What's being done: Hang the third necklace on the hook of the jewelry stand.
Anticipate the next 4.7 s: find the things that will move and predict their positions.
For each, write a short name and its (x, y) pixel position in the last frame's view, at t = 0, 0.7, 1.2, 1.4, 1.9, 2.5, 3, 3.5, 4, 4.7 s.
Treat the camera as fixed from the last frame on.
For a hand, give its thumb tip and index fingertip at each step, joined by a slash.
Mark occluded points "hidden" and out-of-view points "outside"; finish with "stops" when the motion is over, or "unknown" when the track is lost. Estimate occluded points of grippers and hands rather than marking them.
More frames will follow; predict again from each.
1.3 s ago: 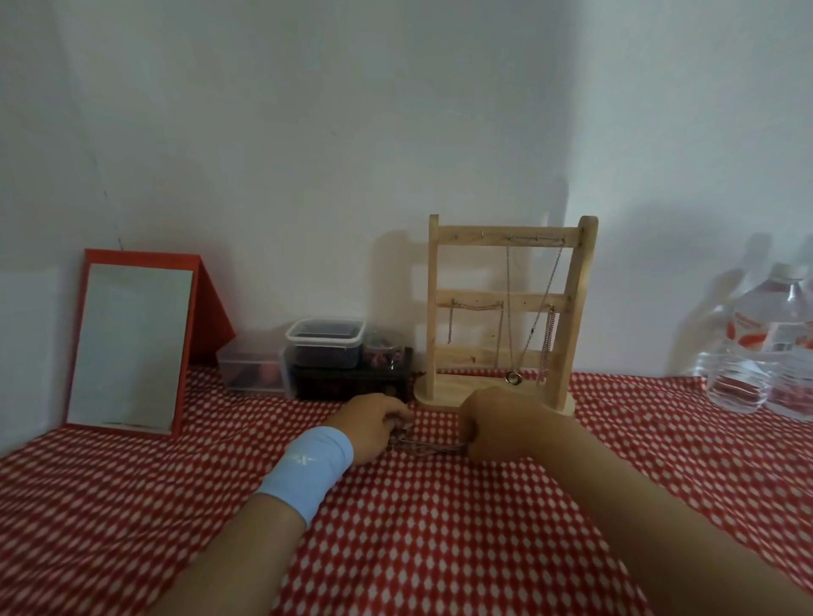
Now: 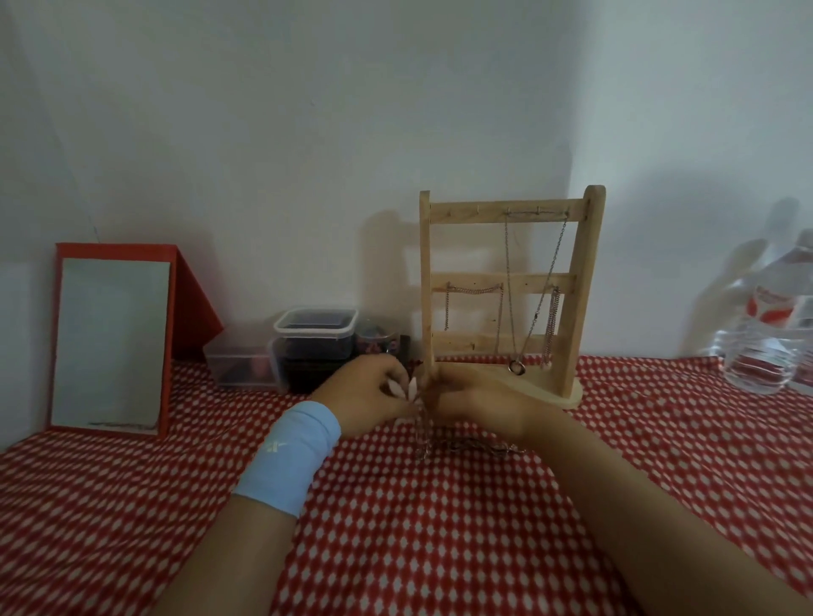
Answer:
chain necklace with flower pendant: (426, 425) (415, 354) (425, 439) (438, 435) (399, 420) (412, 423) (416, 393) (469, 393) (468, 394) (499, 303)
left hand: (418, 407)/(411, 393) (370, 311)/(368, 315) (360, 433)/(339, 424) (434, 382)/(436, 375) (358, 304)/(366, 326) (457, 331)/(457, 363) (334, 202)/(341, 217) (486, 225)/(492, 207) (482, 220)/(494, 256) (444, 215)/(456, 224)
right hand: (424, 409)/(415, 394) (482, 384)/(469, 394) (472, 392)/(466, 396) (454, 373)/(444, 378) (469, 355)/(478, 373) (444, 332)/(449, 342) (486, 287)/(489, 326) (488, 248)/(482, 227) (490, 252)/(523, 282) (536, 221)/(527, 240)

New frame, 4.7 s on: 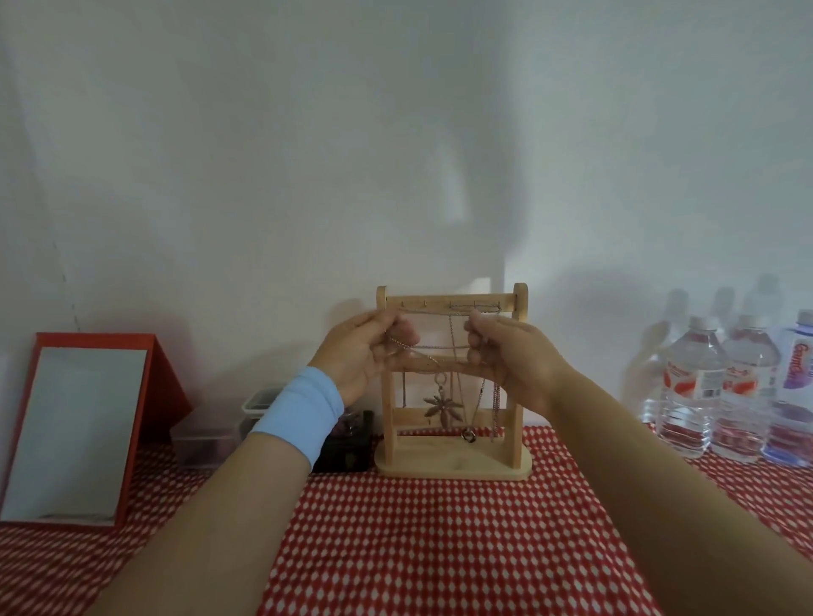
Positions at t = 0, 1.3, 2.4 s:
chain necklace with flower pendant: (442, 387) (430, 388) (427, 403)
left hand: (394, 313)/(404, 320) (415, 370)/(418, 369) (420, 458)/(423, 461)
right hand: (468, 318)/(462, 334) (423, 413)/(423, 405) (437, 456)/(431, 435)

